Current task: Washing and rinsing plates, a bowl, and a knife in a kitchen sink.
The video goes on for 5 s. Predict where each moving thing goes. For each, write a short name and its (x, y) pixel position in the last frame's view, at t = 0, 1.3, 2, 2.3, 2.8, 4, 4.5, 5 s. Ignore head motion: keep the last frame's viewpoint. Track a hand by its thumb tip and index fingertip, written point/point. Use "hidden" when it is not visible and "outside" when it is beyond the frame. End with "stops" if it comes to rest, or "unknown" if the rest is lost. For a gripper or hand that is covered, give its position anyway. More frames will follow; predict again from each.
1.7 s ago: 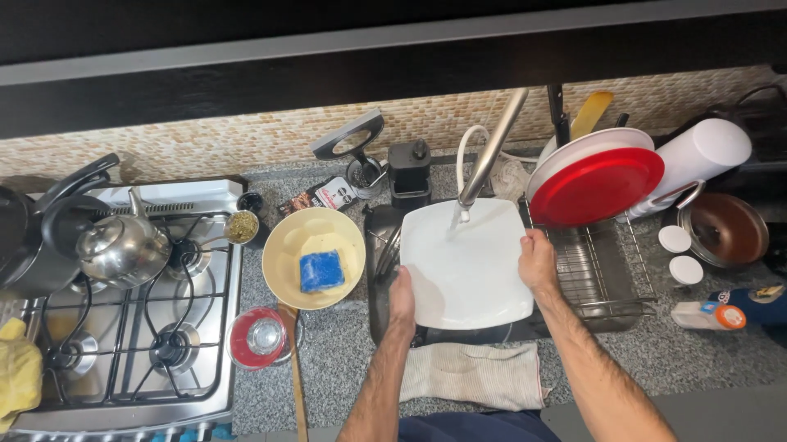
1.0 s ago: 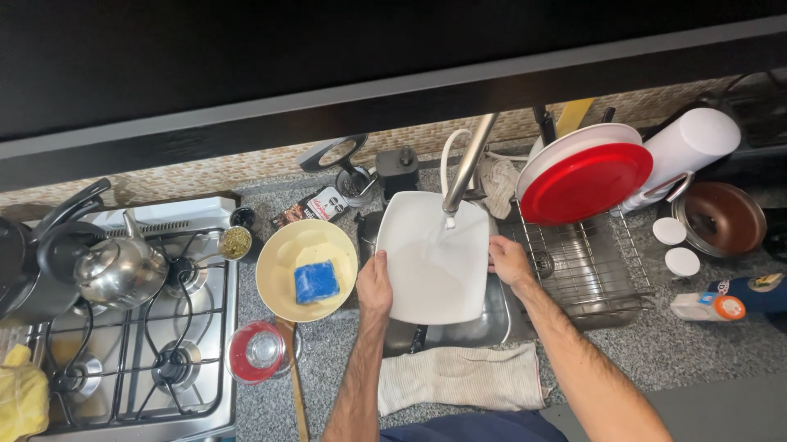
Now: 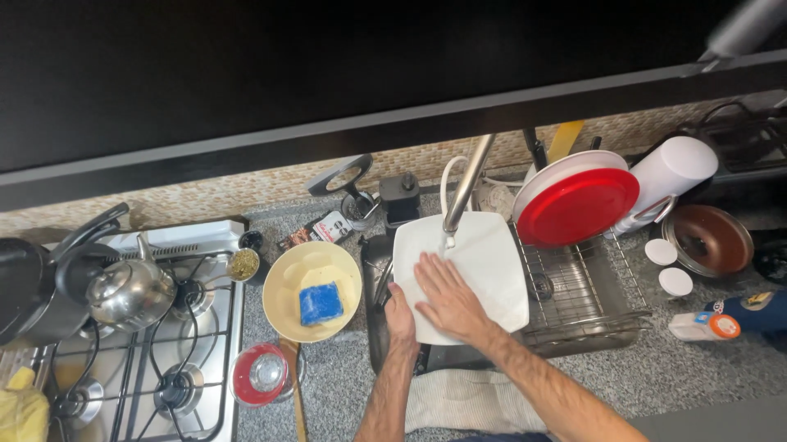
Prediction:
white square plate: (461, 277) (471, 276) (461, 288) (462, 293) (463, 313) (425, 267) (433, 309) (569, 208)
left hand: (392, 284)/(415, 281) (401, 286)/(422, 283) (395, 294)/(418, 292) (396, 296)/(422, 295) (397, 300)/(427, 312) (381, 270)/(368, 264) (401, 328)/(389, 324) (566, 203)/(549, 192)
right hand: (417, 306)/(418, 264) (432, 312)/(424, 277) (443, 349)/(442, 305) (484, 352)/(470, 328) (488, 347)/(480, 331) (479, 269)/(473, 264) (490, 296)/(482, 284) (612, 220)/(607, 205)

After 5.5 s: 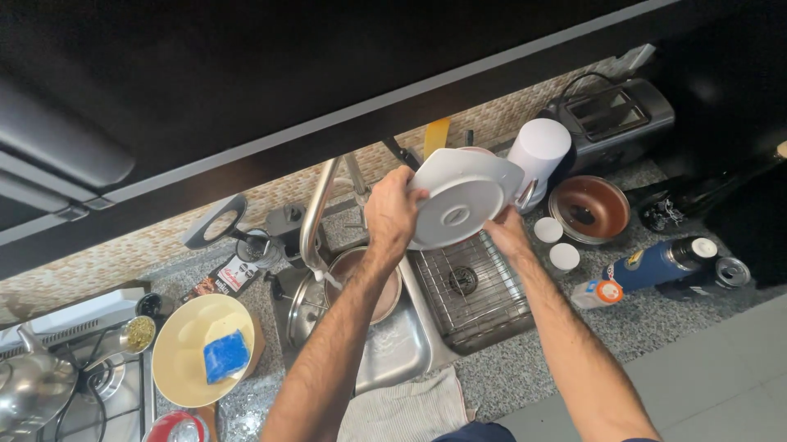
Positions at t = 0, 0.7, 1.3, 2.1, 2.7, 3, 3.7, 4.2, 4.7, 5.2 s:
pale yellow bowl: (205, 350) (205, 350) (205, 350) (210, 352) (222, 355) (158, 380) (335, 318) (347, 301) (352, 297) (313, 338)
blue sponge: (225, 356) (225, 356) (225, 356) (225, 356) (201, 371) (257, 356) outside stops
left hand: (424, 190)/(411, 181) (427, 204)/(426, 186) (422, 198)/(413, 191) (149, 401)/(138, 394) (115, 417)/(114, 407) outside (272, 364)/(267, 357) (288, 348)/(285, 320) (289, 346)/(287, 313) (297, 395)/(250, 352)
right hand: (478, 219)/(488, 200) (487, 225)/(513, 201) (489, 225)/(498, 208) (255, 402)/(254, 388) (201, 400)/(180, 373) (242, 372)/(256, 353) (344, 323)/(337, 317) (369, 309)/(363, 300) (372, 305)/(368, 295) (373, 360)/(381, 342)

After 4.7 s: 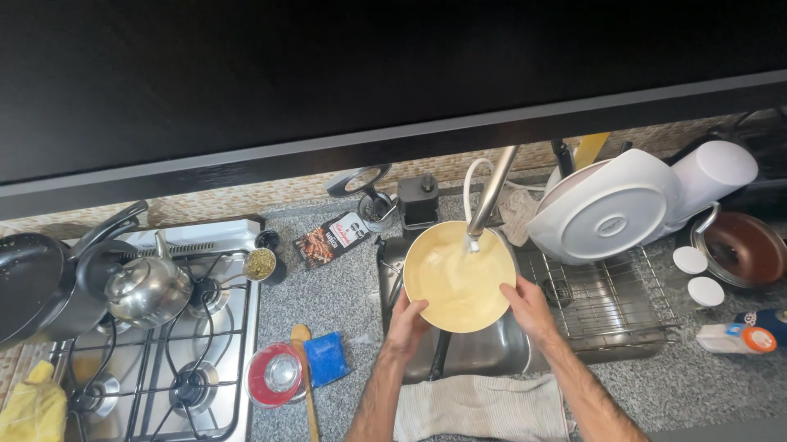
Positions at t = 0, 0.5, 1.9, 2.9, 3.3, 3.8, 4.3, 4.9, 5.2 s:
pale yellow bowl: (460, 276) (428, 309) (297, 373) (351, 394) (349, 397) (359, 403) (377, 396) (400, 357) (411, 360)
blue sponge: (325, 359) (325, 359) (393, 331) (390, 376) (367, 406) (402, 396) (405, 375) (402, 360) (420, 342)
left hand: (426, 303)/(419, 273) (432, 350)/(398, 298) (279, 407)/(279, 378) (328, 391)/(323, 380) (325, 395)/(317, 383) (323, 395)/(318, 386) (348, 398)/(331, 350) (353, 358)/(326, 310) (366, 354)/(334, 309)
right hand: (502, 286)/(495, 277) (492, 340)/(496, 325) (375, 342)/(387, 320) (387, 382)/(383, 368) (366, 426)/(366, 411) (396, 440)/(388, 424) (409, 429)/(382, 397) (410, 379)/(391, 361) (403, 390)/(402, 352)

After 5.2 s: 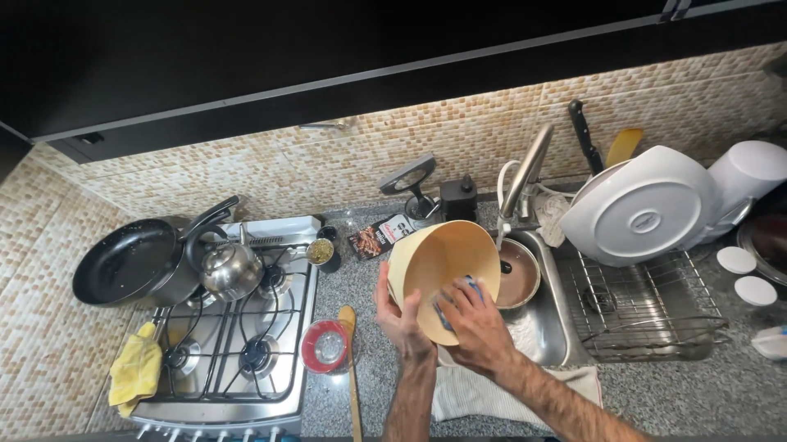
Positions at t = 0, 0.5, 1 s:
blue sponge: (456, 302) (438, 323) (439, 324)
left hand: (410, 291)/(385, 262) (408, 301)/(386, 267) (406, 307)/(388, 274)
right hand: (439, 336)/(439, 301) (446, 356)/(423, 316) (450, 370)/(429, 321)

